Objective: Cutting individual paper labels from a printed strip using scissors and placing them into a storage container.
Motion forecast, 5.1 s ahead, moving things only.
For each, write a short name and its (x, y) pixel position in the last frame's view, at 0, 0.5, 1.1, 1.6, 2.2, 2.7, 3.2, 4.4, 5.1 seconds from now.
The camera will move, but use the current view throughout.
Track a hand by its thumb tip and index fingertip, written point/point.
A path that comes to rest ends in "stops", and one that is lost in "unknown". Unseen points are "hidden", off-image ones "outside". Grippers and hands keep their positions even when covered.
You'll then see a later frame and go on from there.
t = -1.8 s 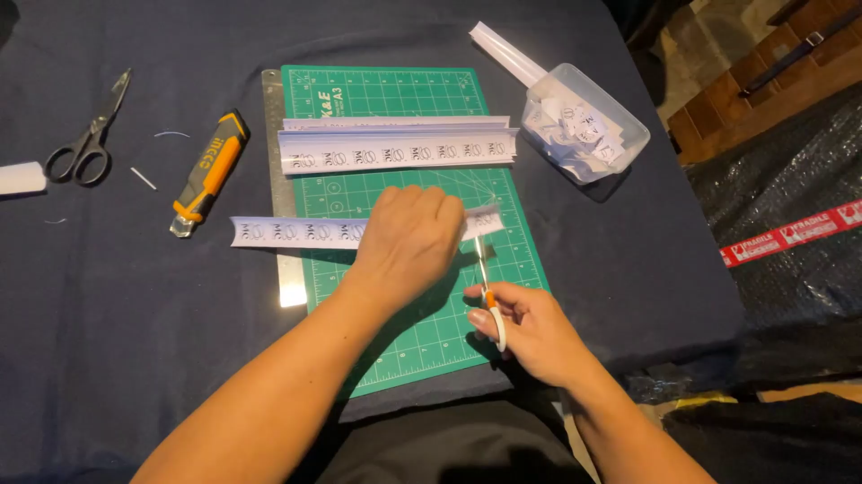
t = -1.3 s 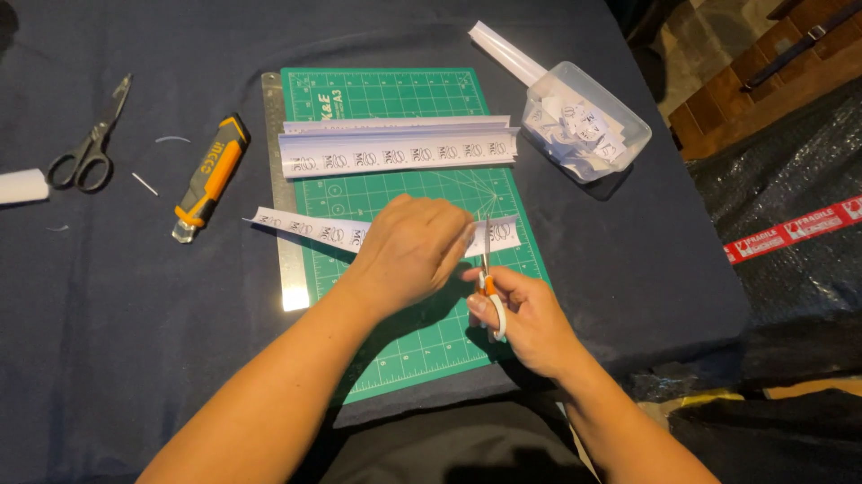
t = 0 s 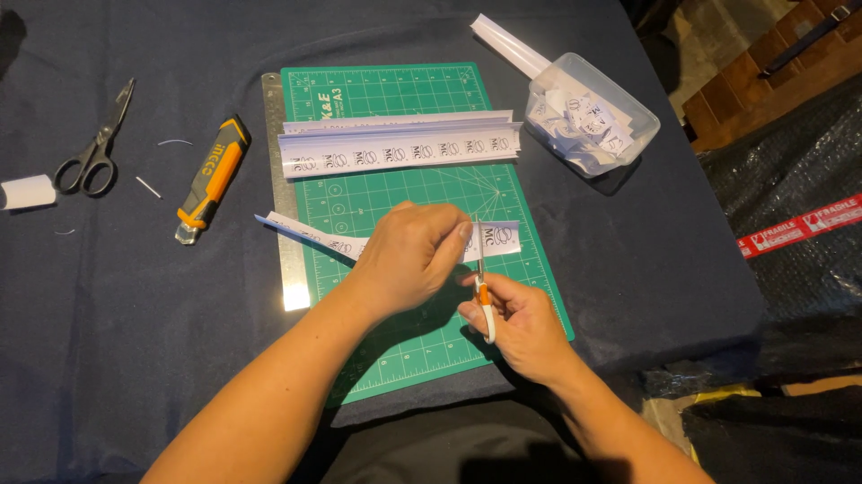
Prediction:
orange and white scissors: (482, 285) (482, 286) (508, 269) (544, 226) (488, 292) (487, 293) (484, 291) (535, 238) (491, 304)
printed paper label strip: (388, 245) (388, 245) (369, 246) (394, 241) (408, 246) (410, 247) (408, 247) (405, 251) (400, 262)
left hand: (467, 227)/(463, 249) (468, 227)/(460, 252) (469, 229)/(463, 252) (465, 232)/(450, 248) (472, 238)/(455, 258) (472, 238)/(456, 257) (470, 234)/(459, 257) (474, 249)/(458, 258) (457, 252)/(445, 260)
right hand: (461, 308)/(460, 281) (460, 309)/(461, 287) (481, 286)/(481, 269) (510, 242)/(520, 219) (468, 317)/(463, 292) (467, 315)/(463, 290) (464, 313)/(465, 292) (495, 254)/(510, 230) (472, 326)/(468, 303)

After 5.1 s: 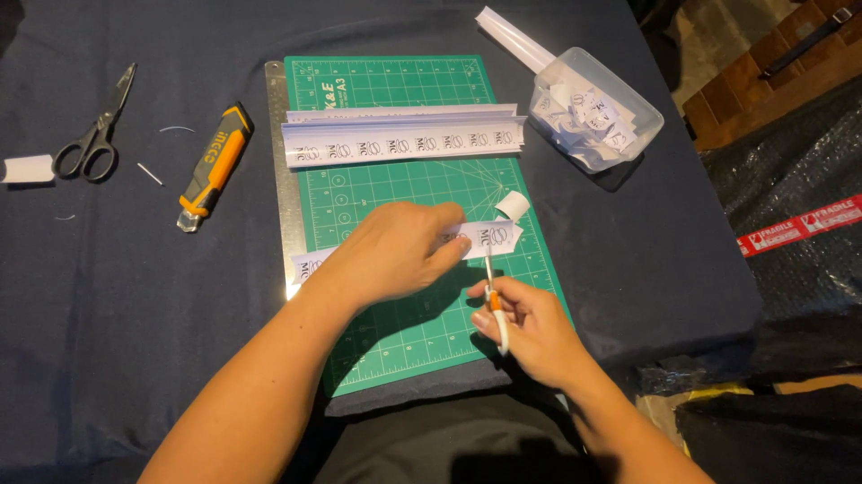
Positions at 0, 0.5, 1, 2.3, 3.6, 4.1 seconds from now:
orange and white scissors: (493, 296) (482, 289) (483, 287) (504, 271) (484, 286) (482, 287)
printed paper label strip: (404, 251) (405, 257) (408, 256) (391, 256) (426, 244) (428, 243)
right hand: (474, 317)/(470, 295) (462, 309)/(461, 290) (462, 308)/(459, 289) (482, 282)/(481, 268) (464, 307)/(460, 286) (461, 308)/(459, 285)

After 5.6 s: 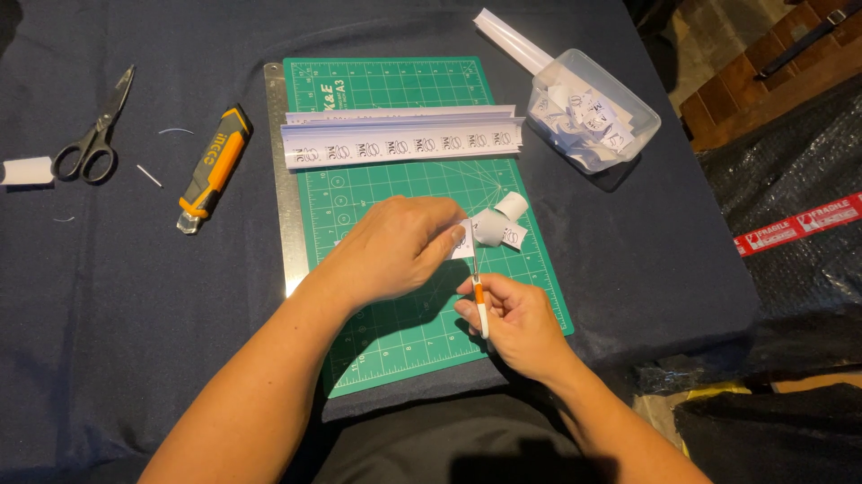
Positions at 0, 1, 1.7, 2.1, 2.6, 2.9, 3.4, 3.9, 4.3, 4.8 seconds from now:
orange and white scissors: (478, 288) (493, 297) (481, 286) (481, 285) (480, 286) (479, 286) (497, 273) (533, 241) (488, 295) (476, 288)
printed paper label strip: (407, 245) (443, 239) (442, 244) (441, 243) (442, 242) (441, 242) (428, 247) (465, 239) (455, 241) (459, 244)
left hand: (457, 225)/(450, 247) (454, 237)/(455, 237) (455, 242)/(457, 244) (455, 240)/(456, 246) (455, 239)/(454, 249) (453, 240)/(453, 250) (453, 244)/(458, 247) (441, 241)/(441, 240) (449, 242)/(454, 245) (451, 246)/(458, 247)
right hand: (458, 306)/(459, 290) (472, 318)/(470, 291) (461, 306)/(461, 290) (461, 307)/(462, 290) (461, 305)/(462, 292) (461, 305)/(462, 293) (473, 290)/(476, 274) (500, 256)/(503, 243) (466, 314)/(463, 295) (457, 307)/(455, 291)

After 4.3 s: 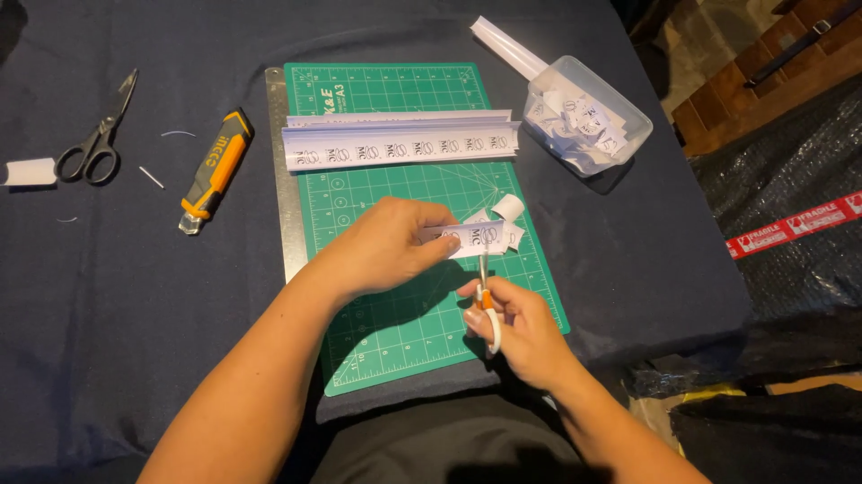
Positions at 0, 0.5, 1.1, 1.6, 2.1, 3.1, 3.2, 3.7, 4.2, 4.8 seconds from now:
orange and white scissors: (486, 294) (475, 288) (474, 289) (473, 289) (479, 287) (544, 220) (527, 245) (479, 266) stops
printed paper label strip: (454, 241) (457, 244) (458, 243) (458, 243) (439, 245) (475, 211) (471, 208) (476, 220) stops
left hand: (448, 241)/(453, 245) (450, 246)/(457, 247) (448, 243)/(454, 250) (447, 243)/(451, 251) (447, 245)/(452, 252) (461, 225)/(478, 216) (459, 221)/(469, 203) (465, 234)/(471, 207) (464, 231)/(469, 205) (462, 231)/(462, 206)
right hand: (465, 313)/(462, 294) (456, 306)/(453, 291) (452, 308)/(454, 293) (453, 308)/(454, 295) (457, 302)/(457, 286) (511, 232)/(517, 216) (504, 260)/(499, 245) (462, 287)/(460, 268) (456, 280)/(454, 267) (455, 282)/(454, 267)

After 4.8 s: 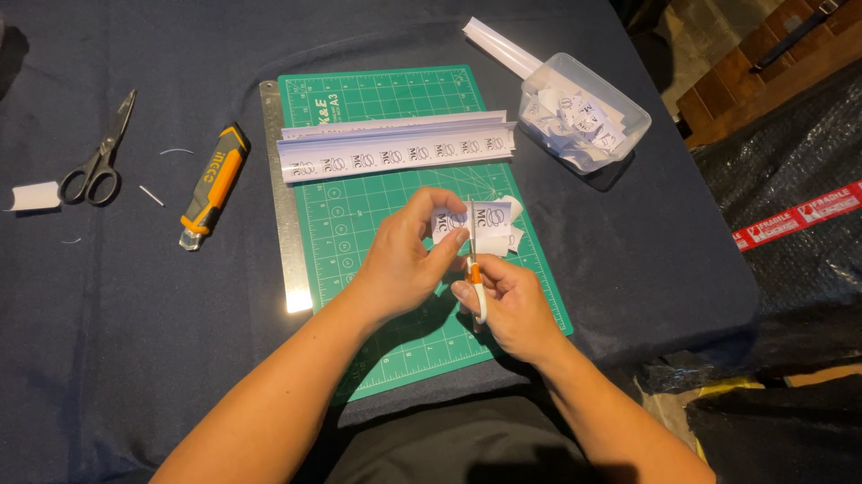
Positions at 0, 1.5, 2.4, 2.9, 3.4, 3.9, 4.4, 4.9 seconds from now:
orange and white scissors: (474, 266) (594, 252) (584, 262) (587, 263) (586, 255) stops
small pile of cut paper labels: (497, 233) (506, 227) (582, 117) (574, 118) (574, 118) (574, 118) hidden hidden
left hand: (458, 237)/(457, 212) (519, 274)/(511, 193) (588, 151)/(575, 139) (564, 107)/(560, 95) (430, 164)/(412, 162) (433, 190)/(409, 190) (392, 153)/(383, 137) (389, 166)/(381, 155)
right hand: (454, 288)/(453, 273) (568, 260)/(567, 253) (562, 268)/(557, 259) (563, 272)/(559, 262) (562, 264)/(556, 254) stops

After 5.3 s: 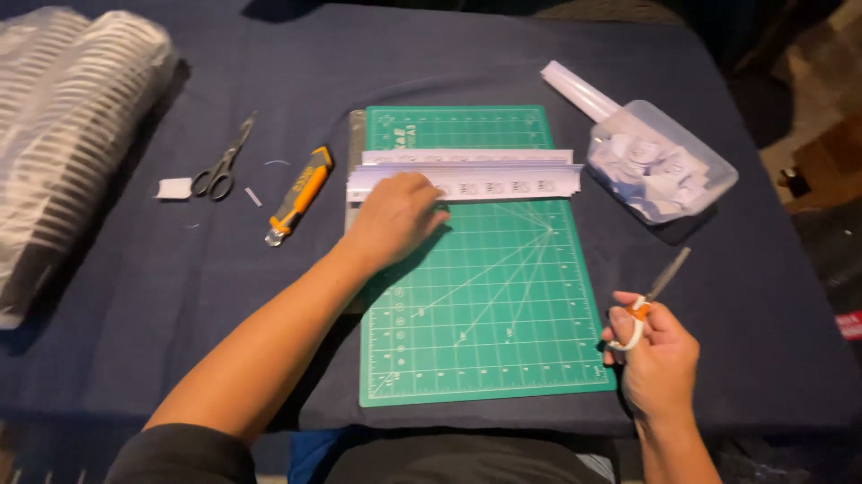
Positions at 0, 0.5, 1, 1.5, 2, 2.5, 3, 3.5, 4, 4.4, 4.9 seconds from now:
printed paper label strip: hidden (464, 191) (463, 215) (462, 251) (465, 241) (462, 226) (444, 237) (448, 241) (494, 257) (501, 265) (504, 258)
left hand: (445, 217)/(439, 198) (372, 197)/(350, 181) (362, 203)/(360, 213) (388, 267)/(379, 252) (400, 257)/(396, 249) (398, 242)/(392, 243) (497, 239)/(494, 218) (538, 244)/(536, 220) (578, 302)/(600, 270) (617, 327)/(567, 311) (611, 337)/(566, 324)
right hand: (615, 311)/(614, 298) (614, 308)/(613, 297) (615, 306)/(614, 295) (606, 311)/(612, 295) (601, 314)/(607, 299) (602, 312)/(604, 299) (601, 310)/(607, 295) (601, 311)/(606, 295) (621, 301)/(630, 285) (609, 308)/(622, 290) (605, 316)/(617, 294)

